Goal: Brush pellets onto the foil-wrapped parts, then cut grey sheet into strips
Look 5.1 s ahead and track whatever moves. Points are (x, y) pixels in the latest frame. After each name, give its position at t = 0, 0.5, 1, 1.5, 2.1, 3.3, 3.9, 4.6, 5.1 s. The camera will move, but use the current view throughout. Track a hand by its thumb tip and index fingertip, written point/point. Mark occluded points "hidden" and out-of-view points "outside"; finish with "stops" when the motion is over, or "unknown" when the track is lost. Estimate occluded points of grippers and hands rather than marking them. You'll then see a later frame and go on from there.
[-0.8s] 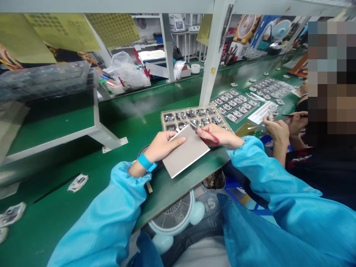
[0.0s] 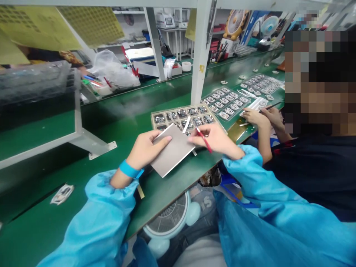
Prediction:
left hand: (172, 137)/(168, 140) (175, 153)/(177, 154) (178, 170)/(178, 179) (179, 170)/(178, 181) (179, 170)/(177, 182) (180, 170)/(177, 182) (180, 171)/(177, 180) (177, 166)/(174, 176) (175, 158)/(173, 166)
right hand: (188, 139)/(193, 140) (201, 153)/(206, 154) (206, 164)/(205, 169) (200, 179)/(203, 182) (199, 177)/(204, 182) (196, 173)/(207, 178) (192, 165)/(203, 172) (182, 152)/(196, 159) (179, 140)/(192, 149)

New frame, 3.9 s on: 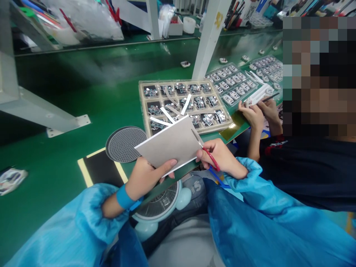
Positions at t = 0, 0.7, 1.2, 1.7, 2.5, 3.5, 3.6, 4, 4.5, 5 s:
left hand: (176, 161)/(171, 171) (172, 156)/(167, 166) (171, 146)/(167, 155) (168, 141)/(164, 154) (160, 138)/(160, 153) (170, 147)/(166, 156) (170, 148)/(167, 157) (172, 150)/(168, 158) (173, 150)/(168, 156) (168, 147)/(164, 158)
right hand: (192, 156)/(201, 163) (181, 140)/(196, 148) (179, 124)/(193, 136) (186, 87)/(190, 114) (197, 87)/(210, 82) (193, 159)/(200, 160) (192, 159)/(200, 160) (191, 155)/(199, 159) (188, 153)/(199, 155) (187, 152)/(202, 144)

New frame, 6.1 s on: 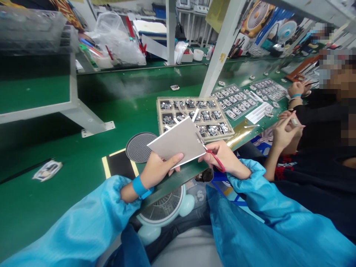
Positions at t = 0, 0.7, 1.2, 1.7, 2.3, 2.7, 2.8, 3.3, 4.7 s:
left hand: (185, 154)/(180, 159) (186, 156)/(180, 163) (187, 158)/(183, 162) (189, 159)/(184, 161) (188, 141)/(182, 151) (186, 138)/(180, 153) (187, 140)/(180, 154) (185, 139)/(178, 154) (187, 145)/(180, 153)
right hand: (203, 157)/(203, 163) (196, 153)/(207, 161) (195, 151)/(205, 157) (194, 147)/(202, 154) (194, 117)/(206, 131) (204, 104)/(212, 96) (205, 103)/(211, 94) (207, 100)/(209, 88) (203, 164)/(204, 162)

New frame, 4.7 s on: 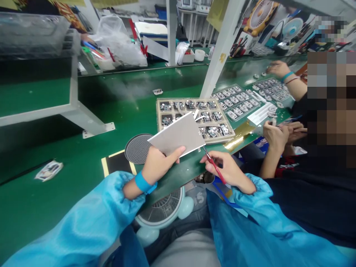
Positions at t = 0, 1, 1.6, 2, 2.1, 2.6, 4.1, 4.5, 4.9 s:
left hand: (185, 148)/(178, 155) (188, 151)/(178, 164) (190, 154)/(181, 163) (192, 156)/(185, 159) (193, 157)/(186, 158) (192, 156)/(186, 158) (192, 146)/(185, 153) (191, 146)/(184, 152) (188, 145)/(179, 156)
right hand: (202, 167)/(203, 164) (201, 164)/(202, 165) (200, 161)/(205, 165) (200, 158)/(207, 165) (199, 156)/(207, 164) (197, 149)/(205, 158) (198, 121)/(208, 138) (196, 121)/(207, 136) (208, 155)/(212, 156)

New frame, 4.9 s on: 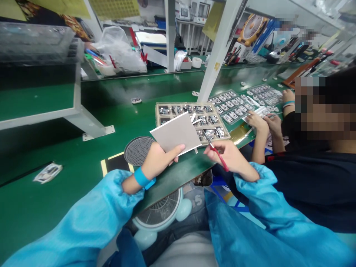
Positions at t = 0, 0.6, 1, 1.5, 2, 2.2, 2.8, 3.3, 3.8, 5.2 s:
left hand: (185, 146)/(177, 157) (186, 148)/(177, 160) (187, 149)/(176, 164) (189, 152)/(180, 162) (191, 154)/(183, 160) (190, 154)/(184, 158) (191, 153)/(184, 157) (192, 153)/(183, 158) (189, 147)/(181, 154) (188, 148)/(181, 157)
right hand: (204, 156)/(208, 157) (196, 165)/(203, 169) (197, 161)/(204, 168) (195, 160)/(204, 165) (194, 157)/(202, 162) (193, 152)/(203, 160) (189, 142)/(200, 153) (188, 136)/(198, 148) (192, 130)/(200, 145) (195, 164)/(207, 170)

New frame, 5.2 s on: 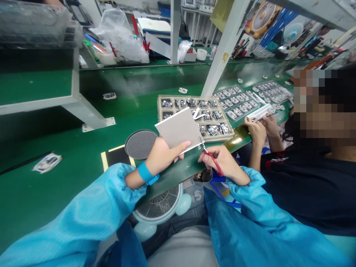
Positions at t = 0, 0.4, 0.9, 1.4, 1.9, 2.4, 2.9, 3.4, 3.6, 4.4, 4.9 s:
left hand: (192, 143)/(184, 152) (191, 142)/(184, 152) (191, 143)/(182, 155) (194, 147)/(185, 155) (196, 149)/(191, 150) (196, 150)/(192, 149) (197, 152)/(191, 153) (195, 146)/(187, 151) (192, 142)/(185, 149) (192, 147)/(182, 158) (193, 148)/(183, 157)
right hand: (199, 160)/(210, 166) (200, 158)/(207, 165) (197, 159)/(204, 164) (198, 156)/(204, 163) (197, 154)/(206, 160) (195, 147)/(204, 157) (193, 142)/(204, 151) (194, 124)/(202, 140) (201, 137)/(205, 147) (194, 164)/(201, 168) (192, 163)/(202, 167)

